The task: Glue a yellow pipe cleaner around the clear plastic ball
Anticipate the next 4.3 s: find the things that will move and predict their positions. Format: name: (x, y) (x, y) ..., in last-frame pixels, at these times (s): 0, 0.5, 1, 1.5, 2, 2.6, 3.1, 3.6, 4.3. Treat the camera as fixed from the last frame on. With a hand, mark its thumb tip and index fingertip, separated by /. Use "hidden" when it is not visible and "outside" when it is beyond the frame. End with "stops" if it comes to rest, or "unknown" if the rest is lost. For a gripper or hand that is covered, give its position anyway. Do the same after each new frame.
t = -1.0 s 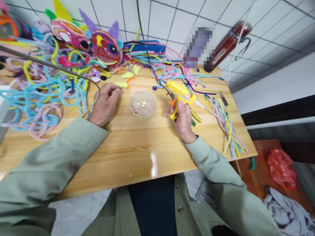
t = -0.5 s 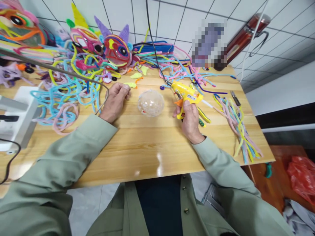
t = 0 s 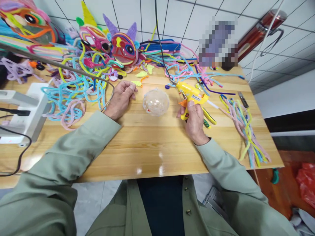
left hand: (137, 83)/(133, 89) (135, 82)/(130, 88) (138, 81)/(130, 88) (138, 82)/(131, 88) (134, 80)/(135, 88) (141, 85)/(134, 87) (133, 81)/(134, 87) (132, 80)/(129, 88) (129, 77)/(127, 90)

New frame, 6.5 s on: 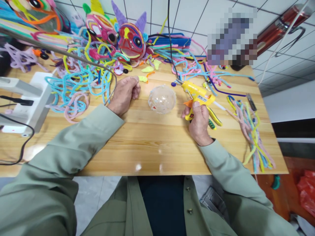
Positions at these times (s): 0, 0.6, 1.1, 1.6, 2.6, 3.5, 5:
left hand: (139, 75)/(136, 88) (146, 81)/(140, 85) (138, 74)/(134, 88) (148, 83)/(138, 85) (142, 74)/(140, 90) (148, 88)/(142, 88) (147, 87)/(144, 88)

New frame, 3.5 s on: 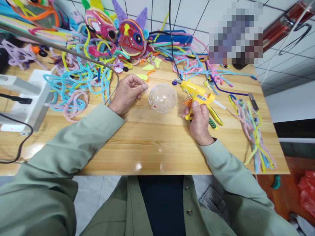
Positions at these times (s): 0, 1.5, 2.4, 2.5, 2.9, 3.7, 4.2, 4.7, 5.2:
left hand: (149, 87)/(142, 87) (147, 86)/(144, 86) (147, 85)/(143, 86) (149, 85)/(145, 85) (155, 64)/(150, 72) (134, 51)/(138, 83) (145, 77)/(133, 91) (166, 116)/(155, 87) (164, 114)/(156, 86)
right hand: (196, 99)/(189, 110) (195, 99)/(188, 111) (196, 98)/(187, 110) (196, 98)/(187, 110) (195, 97)/(186, 111) (196, 97)/(188, 111) (196, 97)/(186, 111) (200, 98)/(183, 103) (199, 98)/(186, 113)

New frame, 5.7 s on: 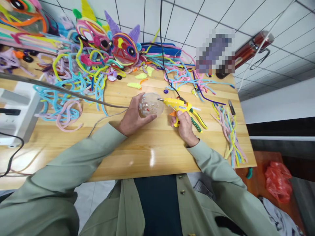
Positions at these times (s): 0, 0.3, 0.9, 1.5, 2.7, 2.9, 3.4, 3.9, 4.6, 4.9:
left hand: (156, 116)/(145, 94) (155, 116)/(145, 94) (155, 115)/(146, 93) (155, 115)/(142, 91) (158, 119)/(151, 93) stops
right hand: (178, 108)/(175, 122) (177, 109)/(175, 121) (178, 111)/(175, 119) (180, 110)/(177, 120) stops

